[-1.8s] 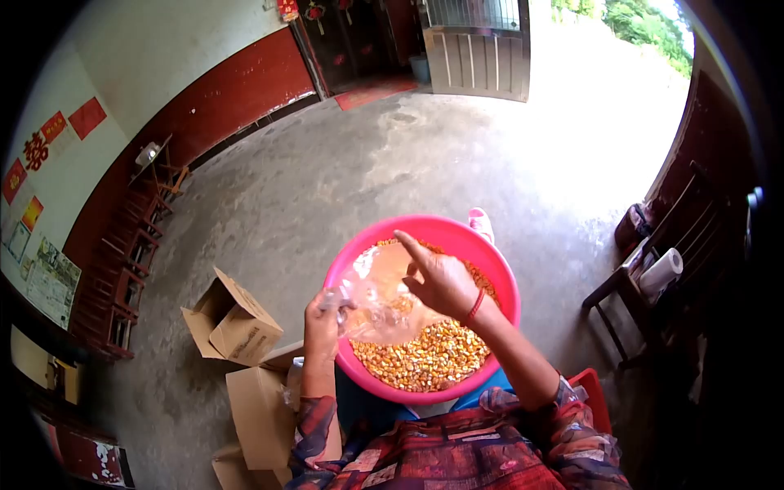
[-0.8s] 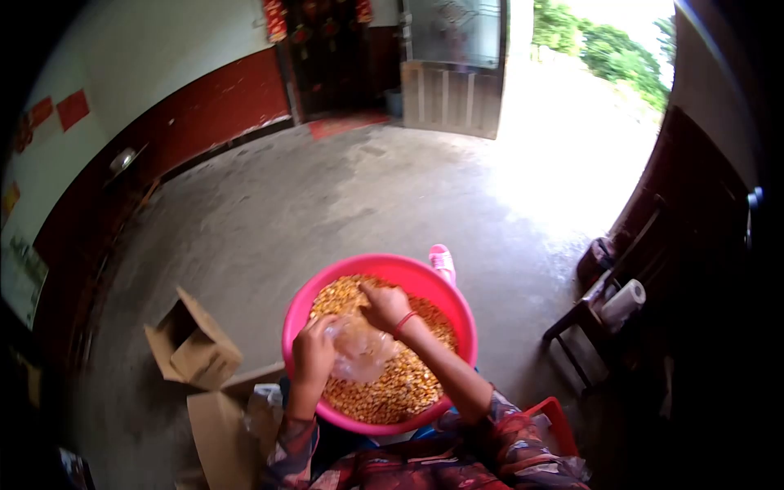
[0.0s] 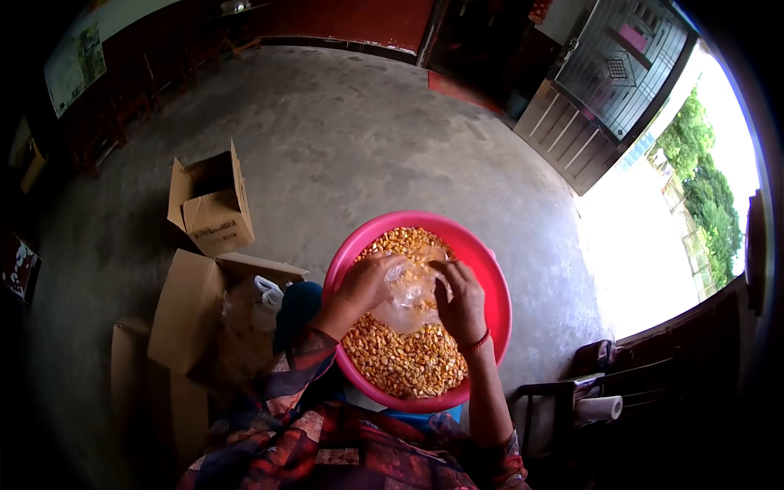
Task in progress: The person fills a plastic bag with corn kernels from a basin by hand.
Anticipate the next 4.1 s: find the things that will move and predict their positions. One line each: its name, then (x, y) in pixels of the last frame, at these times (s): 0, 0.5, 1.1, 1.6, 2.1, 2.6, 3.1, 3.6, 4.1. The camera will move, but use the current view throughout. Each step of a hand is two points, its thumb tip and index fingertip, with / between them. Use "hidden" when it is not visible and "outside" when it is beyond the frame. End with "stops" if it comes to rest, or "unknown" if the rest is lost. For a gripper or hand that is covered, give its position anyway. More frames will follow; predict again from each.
clear plastic bag: (410, 292) (430, 286) (425, 288) (436, 281) (439, 285) (431, 282) (441, 287) stops
left hand: (390, 275)/(407, 258) (398, 279)/(412, 281) (391, 277)/(400, 242) (387, 276)/(397, 242) (395, 280)/(405, 248) (401, 280)/(409, 254) (405, 292)/(419, 252) stops
right hand: (442, 283)/(435, 264) (439, 293)/(445, 261) (431, 295)/(429, 266) (393, 364)/(382, 349) (388, 350)/(392, 346) (460, 251)/(450, 254) (454, 327)/(446, 334) (407, 358)/(404, 346) (402, 337)/(401, 338)

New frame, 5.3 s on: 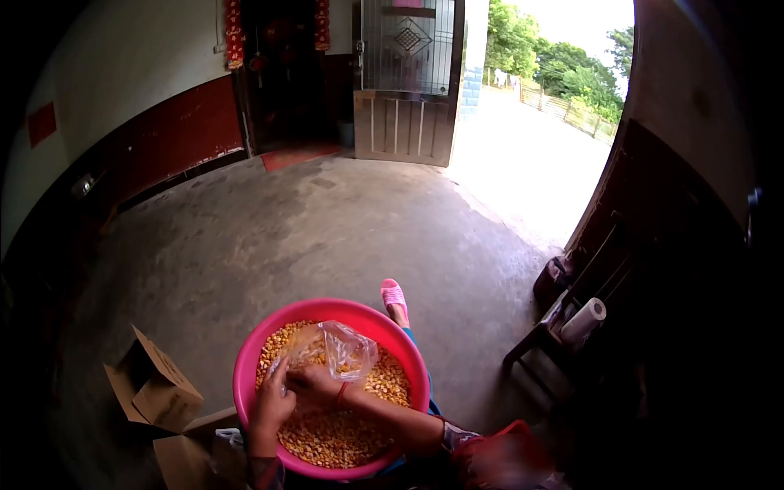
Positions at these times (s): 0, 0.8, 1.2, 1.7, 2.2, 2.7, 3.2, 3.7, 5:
clear plastic bag: (331, 354) (323, 369) (324, 369) (323, 363) (326, 364) (323, 365) (311, 373) (314, 369) (304, 369)
left hand: (287, 389)/(287, 357) (281, 381)/(279, 356) (281, 382)/(278, 356) (282, 376)/(281, 350) (288, 373)/(282, 352) (292, 378)/(280, 350) (289, 387)/(284, 352) (280, 380)/(271, 349) (280, 387)/(282, 366)
right hand: (289, 388)/(290, 383) (307, 460)/(292, 450) (325, 439)/(326, 432) (313, 419)/(323, 416) (310, 419)/(321, 414) (311, 424)/(319, 423) (315, 330)/(311, 344) (310, 433)/(305, 433) (303, 367)/(303, 386)

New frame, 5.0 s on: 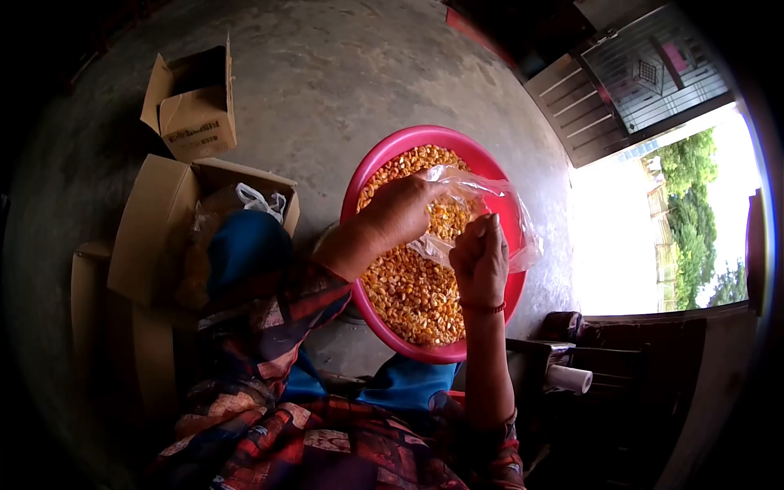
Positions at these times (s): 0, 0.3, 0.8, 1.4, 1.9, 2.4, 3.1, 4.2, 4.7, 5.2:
clear plastic bag: (473, 213) (472, 219) (465, 210) (467, 220) (467, 215) (471, 232) (470, 232) (468, 235) (464, 230) (459, 231)
left hand: (424, 205)/(446, 187) (417, 204)/(439, 181) (419, 203)/(440, 172) (424, 207)/(450, 182) (426, 209)/(452, 187) (429, 218)/(460, 197) (439, 212)/(463, 195) (433, 213)/(459, 203) (433, 211)/(459, 197) (431, 216)/(462, 196)
right hand: (496, 216)/(478, 233) (485, 173)/(473, 179) (469, 215)/(457, 225) (415, 303)/(421, 297) (455, 219)/(440, 231) (527, 228)/(519, 226) (471, 276)/(468, 262) (465, 262)/(450, 272) (504, 228)/(492, 238) (506, 210)/(493, 203)

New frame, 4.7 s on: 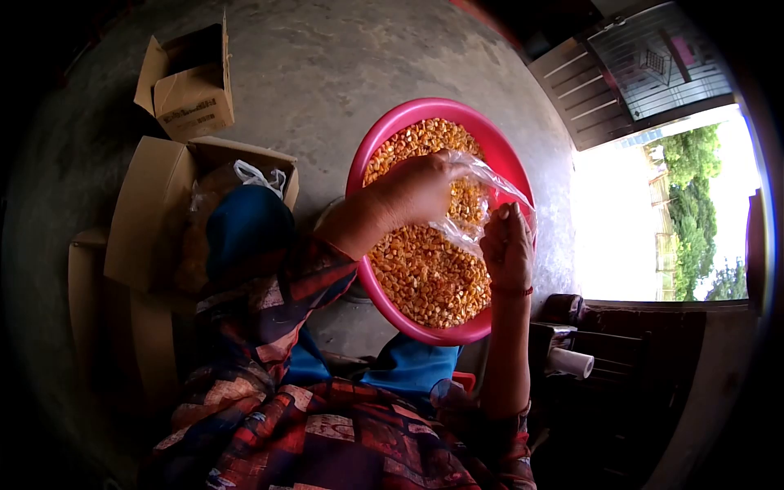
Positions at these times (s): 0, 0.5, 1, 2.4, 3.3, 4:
left hand: (443, 185)/(470, 171) (440, 190)/(473, 170) (438, 190)/(472, 174) (440, 183)/(469, 166) (438, 174)/(466, 154) (438, 181)/(468, 163)
right hand: (516, 205)/(503, 215) (516, 187)/(503, 179) (453, 279)/(454, 266) (494, 226)/(478, 241) (405, 265)/(395, 254) (414, 263)/(417, 257)

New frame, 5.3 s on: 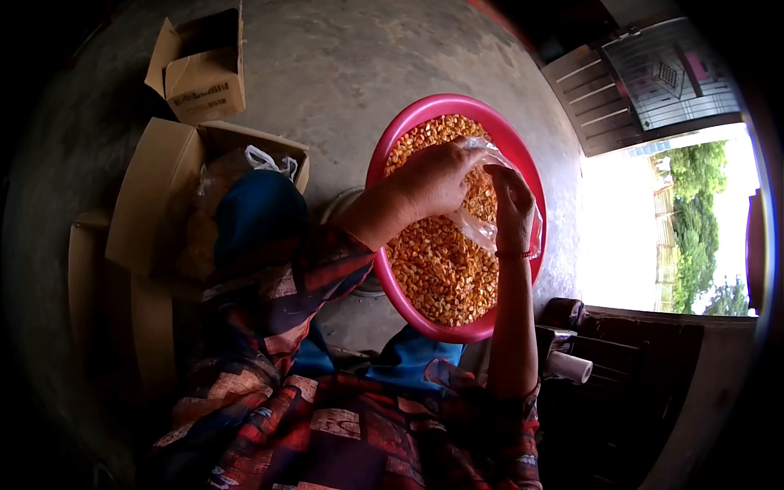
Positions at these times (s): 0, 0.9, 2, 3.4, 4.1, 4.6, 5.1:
right hand: (496, 174)/(488, 166) (556, 225)/(553, 217) (566, 303)/(568, 296) (535, 210)/(523, 217) (534, 193)/(525, 193) (443, 231)/(439, 228) (404, 255)/(414, 254)

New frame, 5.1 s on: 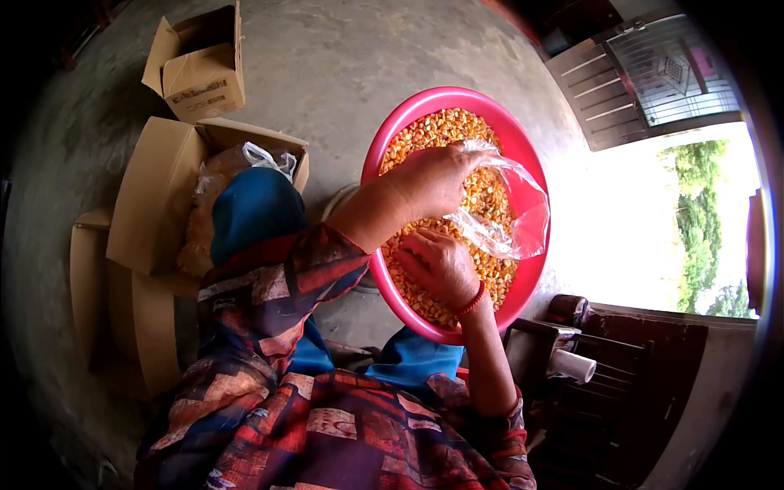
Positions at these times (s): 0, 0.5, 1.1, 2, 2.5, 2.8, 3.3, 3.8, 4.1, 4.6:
clear plastic bag: (497, 203) (499, 199) (485, 198) (510, 204) (512, 207) (513, 206) (498, 192) (483, 197) (495, 200) (496, 201)
left hand: (459, 174)/(493, 151) (460, 175)/(496, 153) (461, 179)/(497, 152) (458, 177)/(492, 152) (457, 179)/(485, 158) (466, 189)/(494, 169) (457, 175)/(489, 150) (460, 176)/(494, 145) (457, 174)/(492, 146) (457, 175)/(486, 150)
right hand: (402, 254)/(412, 253) (481, 211)/(468, 233) (531, 156)/(522, 164) (415, 272)/(424, 265) (423, 266)/(439, 269) (430, 262)/(442, 270) (526, 198)/(511, 232) (517, 159)/(505, 169) (456, 259)/(451, 249) (431, 271)/(434, 268)

